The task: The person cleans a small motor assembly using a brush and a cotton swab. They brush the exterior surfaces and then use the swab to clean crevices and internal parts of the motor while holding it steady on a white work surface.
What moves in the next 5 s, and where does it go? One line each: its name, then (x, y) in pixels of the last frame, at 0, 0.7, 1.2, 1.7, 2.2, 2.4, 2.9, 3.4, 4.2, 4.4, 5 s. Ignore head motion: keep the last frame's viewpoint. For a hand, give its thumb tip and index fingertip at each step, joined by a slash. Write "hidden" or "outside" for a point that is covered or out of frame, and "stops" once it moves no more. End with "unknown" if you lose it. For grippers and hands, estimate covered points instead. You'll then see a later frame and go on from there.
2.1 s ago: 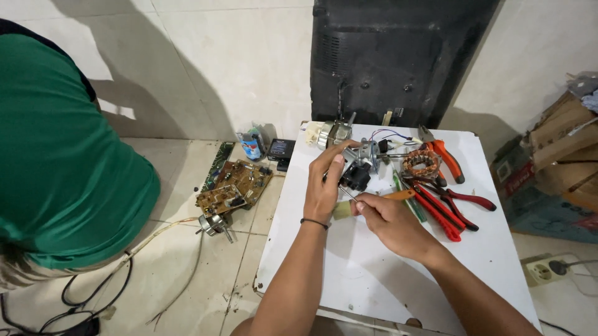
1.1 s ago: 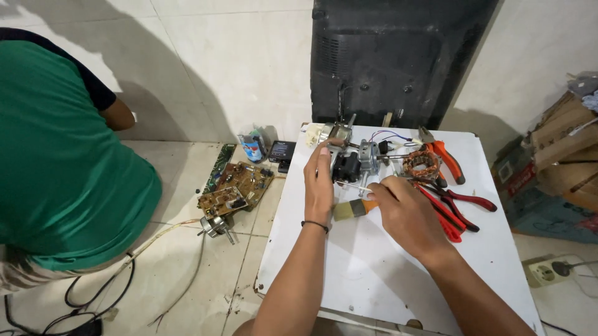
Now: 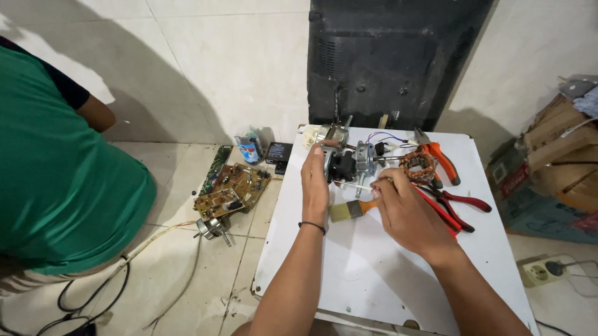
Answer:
silver motor housing with black gearbox: (340, 167) (340, 168) (341, 167) (349, 166) (349, 166) (351, 166) (364, 169) (345, 162) (359, 173) (365, 173) (349, 170)
thin screwdriver with red handle: (367, 189) (370, 189) (371, 191) (379, 188) (375, 185) (379, 186) (374, 194) (385, 208) (393, 189) (396, 188) (389, 173)
left hand: (319, 149)/(339, 142) (319, 150)/(339, 143) (320, 151)/(340, 143) (328, 152)/(345, 143) (326, 152)/(344, 144) (329, 150)/(346, 142) (347, 154)/(359, 147) (321, 148)/(335, 142) (344, 153)/(365, 145) (349, 156)/(368, 145) (333, 149)/(349, 137)
right hand: (375, 194)/(378, 191) (371, 193)/(374, 185) (374, 195)/(381, 188) (382, 191)/(384, 174) (379, 189)/(383, 181) (383, 188)/(386, 183) (364, 195)/(362, 186) (374, 219)/(371, 212) (372, 197)/(382, 164) (372, 191)/(384, 162) (387, 185)/(383, 167)

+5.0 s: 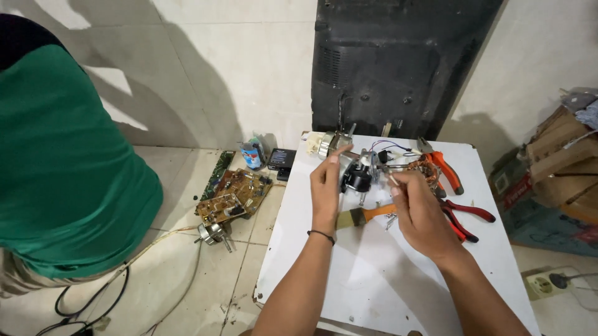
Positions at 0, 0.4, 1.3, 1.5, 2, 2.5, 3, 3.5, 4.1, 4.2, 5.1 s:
thin screwdriver with red handle: (393, 181) (373, 193) (369, 199) (371, 195) (369, 186) (376, 189) (379, 186) stops
left hand: (338, 156)/(354, 144) (342, 156)/(347, 143) (349, 161)/(353, 148) (348, 159)/(351, 148) (344, 157)/(348, 150) stops
right hand: (392, 193)/(387, 175) (382, 198)/(370, 192) (376, 208)/(358, 208) (376, 207)/(365, 198) (390, 201)/(376, 184) (382, 200)/(384, 192) (384, 192)/(387, 180) (382, 194)/(388, 189) (383, 195)/(392, 188) (383, 194)/(385, 186) (389, 194)/(393, 190)

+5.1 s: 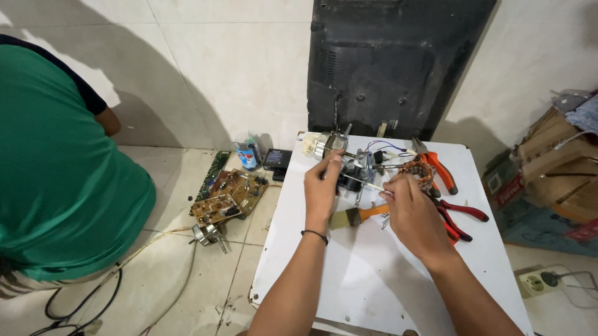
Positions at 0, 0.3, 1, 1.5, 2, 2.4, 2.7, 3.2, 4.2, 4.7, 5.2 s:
silver motor housing with black gearbox: (348, 177) (348, 176) (347, 176) (359, 178) stops
thin screwdriver with red handle: (377, 189) (376, 185) (374, 185) (396, 191) (383, 204) (377, 211) (386, 206) (387, 204) (389, 210) stops
left hand: (338, 157)/(343, 150) (338, 157)/(343, 149) (336, 156)/(341, 149) (350, 161)/(355, 149) (371, 169)/(371, 157) stops
right hand: (384, 193)/(389, 189) (382, 191)/(387, 188) (377, 193)/(381, 184) (372, 191)/(381, 190) (376, 193)/(377, 189) stops

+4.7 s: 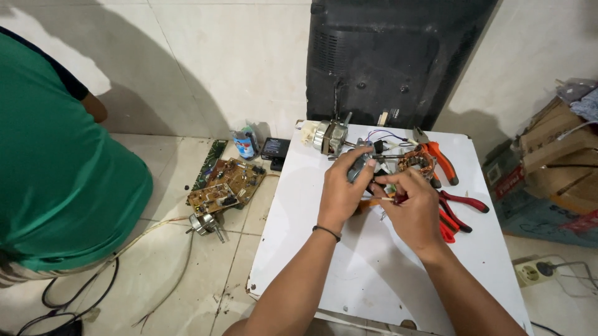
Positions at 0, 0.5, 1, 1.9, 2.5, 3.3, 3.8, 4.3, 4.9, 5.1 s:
silver motor housing with black gearbox: (363, 172) (362, 171) (362, 171) (365, 174) (365, 173) (363, 172) (362, 171) (362, 170) (363, 169) (348, 162)
thin screwdriver with red handle: (389, 199) (387, 202) (387, 200) (385, 201) (383, 203) (392, 191) (384, 204) (385, 201) (385, 199) (379, 210)
left hand: (374, 159)/(374, 148) (373, 159)/(373, 147) (374, 160)/(374, 148) (376, 161)/(378, 151) (376, 163)/(377, 150) (376, 161)/(376, 149) (373, 159)/(373, 148) (375, 159)/(373, 147) (369, 155)/(366, 143) (339, 144)/(342, 134)
right hand: (375, 186)/(379, 178) (373, 185)/(377, 179) (374, 189)/(379, 182) (378, 191)/(380, 184) (377, 192)/(381, 185) (370, 190)/(380, 184) (374, 185)/(375, 181) (377, 186)/(380, 180) (371, 197)/(380, 186) (369, 220)/(371, 206)

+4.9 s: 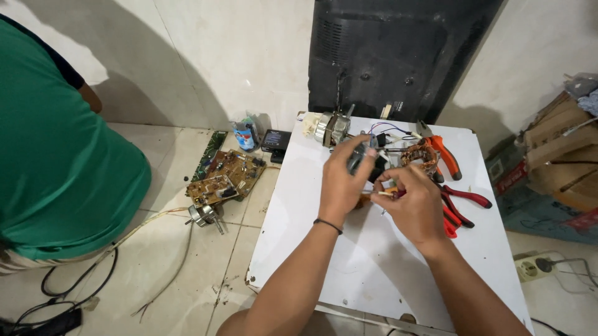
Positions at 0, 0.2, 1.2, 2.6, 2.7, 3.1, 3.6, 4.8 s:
silver motor housing with black gearbox: (366, 162) (351, 155) (367, 163) (345, 162) (345, 162) (346, 163) (348, 162) (354, 169)
thin screwdriver with red handle: (388, 193) (382, 204) (398, 183) (371, 175) (371, 175) (373, 178) (368, 171) (371, 176)
left hand: (373, 148)/(370, 136) (342, 136)/(345, 126) (361, 150)/(368, 125) (339, 141)/(346, 131) (339, 140)/(347, 131) (342, 143)/(347, 128) (344, 143)/(351, 135) (352, 147)/(359, 138)
right hand: (373, 190)/(383, 180) (371, 214)/(373, 200) (368, 181)/(383, 155) (382, 183)/(363, 179) (382, 183)/(363, 181) (384, 180)/(363, 182) (376, 188)/(369, 173) (373, 188)/(377, 198)

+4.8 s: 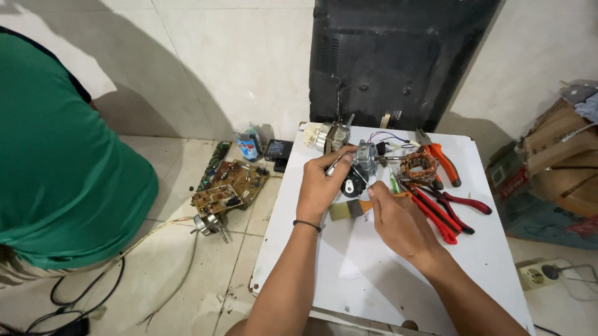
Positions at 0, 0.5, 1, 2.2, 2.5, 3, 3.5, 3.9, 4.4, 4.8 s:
silver motor housing with black gearbox: (352, 178) (350, 175) (347, 175) (345, 164) stops
left hand: (349, 157)/(356, 148) (344, 154)/(351, 146) (344, 158)/(349, 150) (345, 152)/(343, 159) (342, 152)/(340, 159) (343, 150)/(343, 158) (336, 147)/(337, 159) stops
right hand: (372, 196)/(376, 206) (385, 191)/(375, 188) (379, 194)/(371, 181) (375, 188)/(373, 179) (379, 187)/(380, 177) (373, 187)/(379, 180) (381, 182)/(375, 184) (380, 183)/(380, 180) (383, 181)/(377, 176) (380, 186)/(387, 183)

